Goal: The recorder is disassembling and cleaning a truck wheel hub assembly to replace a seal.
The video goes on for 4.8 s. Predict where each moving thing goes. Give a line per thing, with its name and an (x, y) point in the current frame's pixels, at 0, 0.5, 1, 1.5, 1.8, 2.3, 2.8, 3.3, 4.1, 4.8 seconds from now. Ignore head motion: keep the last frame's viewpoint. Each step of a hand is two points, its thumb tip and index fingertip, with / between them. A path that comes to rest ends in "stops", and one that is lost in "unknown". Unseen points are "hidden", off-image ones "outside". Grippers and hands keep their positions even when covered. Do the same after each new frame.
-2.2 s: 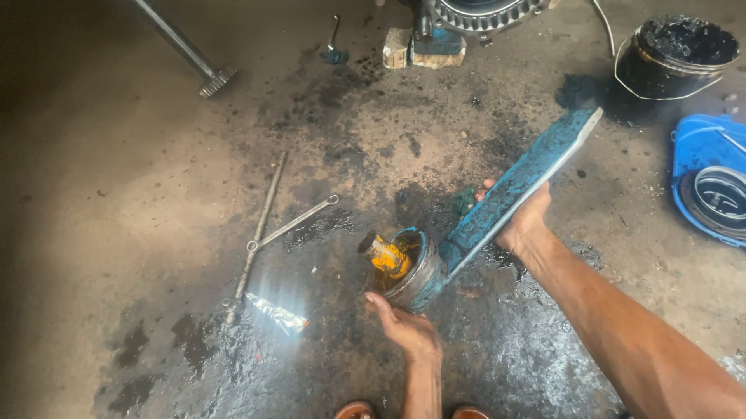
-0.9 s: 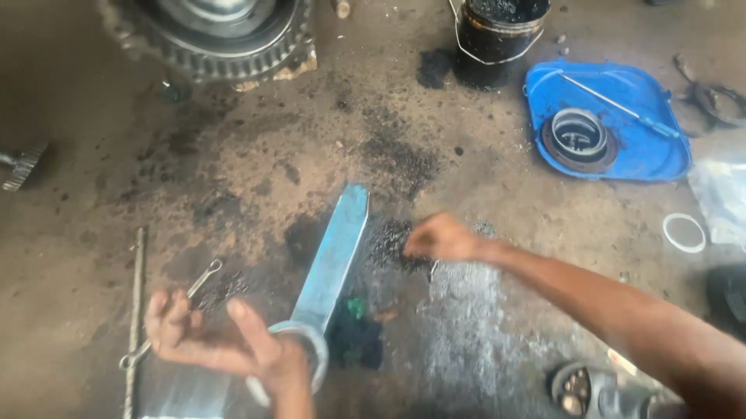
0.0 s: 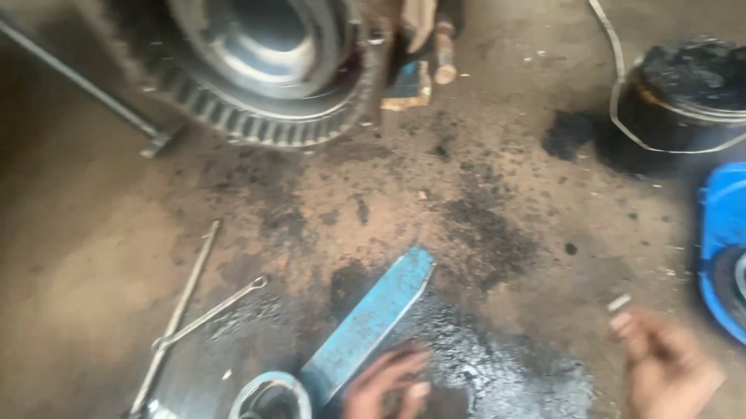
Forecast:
small metal bolt: (619, 304) (431, 409) outside outside outside (344, 246) (275, 77) (266, 52) hidden hidden
left hand: (413, 384)/(415, 362) outside outside outside/(282, 403) (378, 390)/(381, 380) (400, 359)/(395, 352) outside outside outside outside
right hand: (641, 339)/(634, 331) outside/(440, 402) outside outside outside (343, 272)/(359, 237) (273, 73)/(287, 72) (283, 102)/(268, 41) (243, 60)/(272, 44) (244, 49)/(276, 41)

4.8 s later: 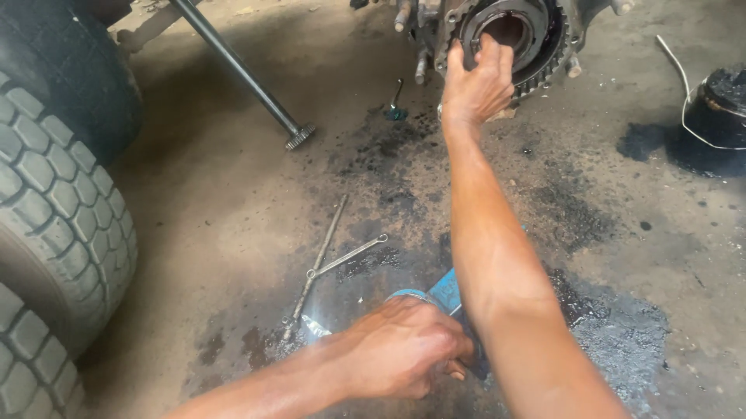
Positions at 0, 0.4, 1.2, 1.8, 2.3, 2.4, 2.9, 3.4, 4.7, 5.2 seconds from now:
silver double-ended ring spanner: (347, 255) (347, 255) (347, 255) (368, 225) (378, 211) (380, 209) (488, 104) (522, 87) hidden (303, 356)
small metal bolt: hidden hidden hidden (345, 197) (349, 214) (357, 213) (411, 237) (413, 238) (419, 221) (383, 226)
left hand: (432, 379)/(465, 365) (443, 376)/(461, 369) (395, 223)/(396, 214) (346, 201)/(342, 187) (347, 219)/(346, 203) (357, 220)/(356, 203) (407, 247)/(415, 230) (412, 246)/(417, 229) (412, 229)/(417, 213) (383, 232)/(383, 218)
right hand: (459, 44)/(484, 37) (485, 59)/(511, 58) (460, 92)/(464, 101) (381, 240)/(378, 232) (389, 255)/(393, 252) (405, 238)/(404, 235) (487, 164)/(496, 114) (531, 148)/(523, 98) (378, 281)/(382, 273) (524, 40)/(532, 21)

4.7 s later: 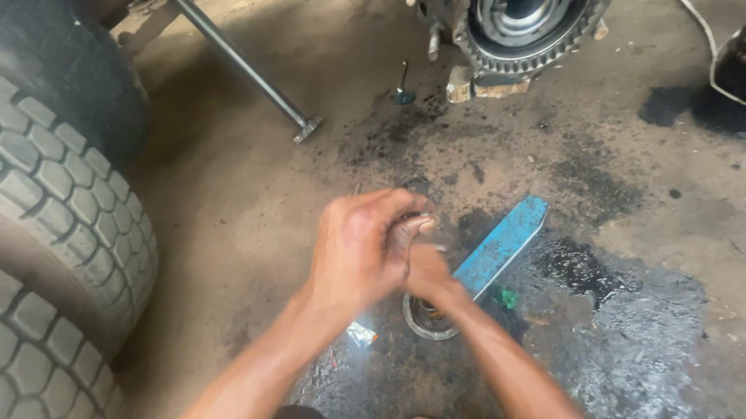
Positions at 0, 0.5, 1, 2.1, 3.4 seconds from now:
small metal bolt: hidden hidden hidden (436, 200) (446, 215)
small metal bolt: (424, 215) (390, 223) (390, 225) hidden hidden
left hand: (418, 224)/(421, 209) (390, 229)/(389, 215) (389, 232)/(390, 216) (411, 212)/(431, 166) (431, 226)/(456, 191)
right hand: (384, 274)/(387, 266) (508, 28)/(515, 9) (489, 8)/outside (457, 210)/(454, 194) (461, 219)/(459, 209)

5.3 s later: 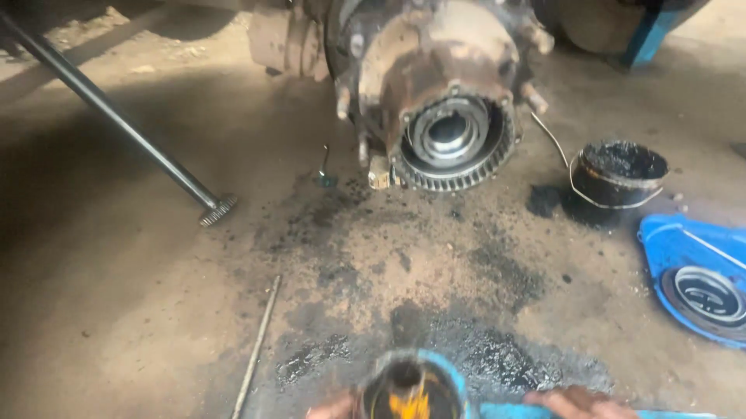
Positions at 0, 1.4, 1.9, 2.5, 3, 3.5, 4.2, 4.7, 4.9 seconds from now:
large blue hub socket wrench: (495, 409) (559, 140) (560, 117) (546, 117) (546, 97) (544, 126) (594, 144) (607, 135) (619, 138)
right hand: outside/(529, 395) (606, 148)/(601, 146) (604, 122)/(604, 118) (586, 126)/(592, 129) (573, 104)/(606, 105) (570, 100)/(588, 129) (496, 136)/(556, 114) (514, 124)/(571, 97) (526, 133)/(573, 103)

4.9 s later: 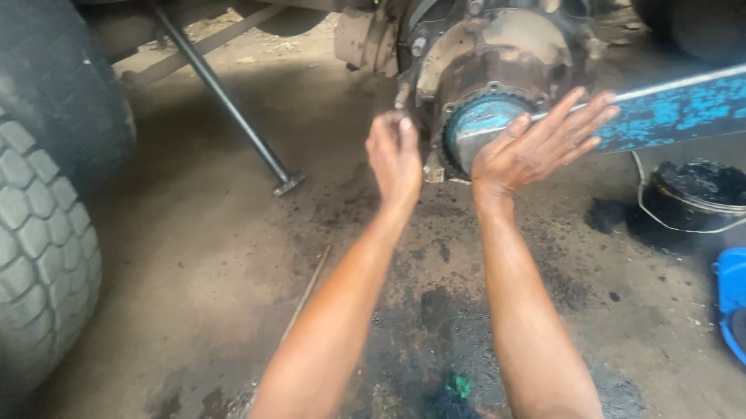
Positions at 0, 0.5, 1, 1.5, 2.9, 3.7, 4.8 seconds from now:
large blue hub socket wrench: (624, 122) (626, 114) (615, 107) (630, 104) (607, 105) (601, 108) (600, 107)
left hand: (406, 125)/(401, 122) (444, 93)/(429, 92) (440, 96)/(439, 87) (435, 96)/(434, 87) stops
right hand: (532, 114)/(587, 86) (527, 107)/(553, 79) (519, 107)/(541, 78) (513, 109)/(531, 79) stops

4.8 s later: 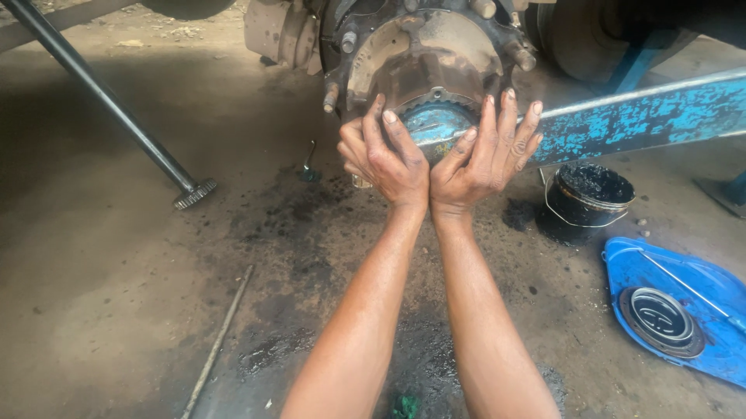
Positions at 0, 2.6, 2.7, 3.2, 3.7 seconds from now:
large blue hub socket wrench: (574, 132) (579, 244) (584, 232) (534, 278) (519, 322)
left hand: (393, 112)/(382, 97) (422, 235)/(460, 213) (402, 233)/(454, 218) (406, 268)/(419, 265) (459, 281)/(463, 281)
right hand: (475, 128)/(491, 96) (726, 208)/(679, 190) (690, 197)/(644, 182) (600, 258)/(560, 240) (544, 240)/(535, 239)

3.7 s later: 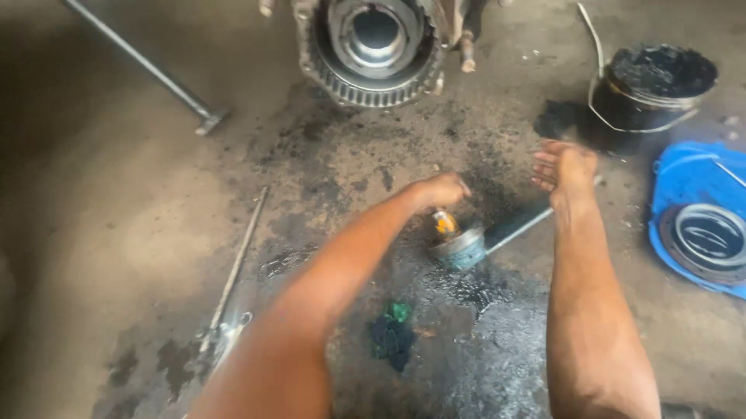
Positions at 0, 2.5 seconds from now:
right hand: (567, 144)/(558, 143) (558, 262)/(550, 253)

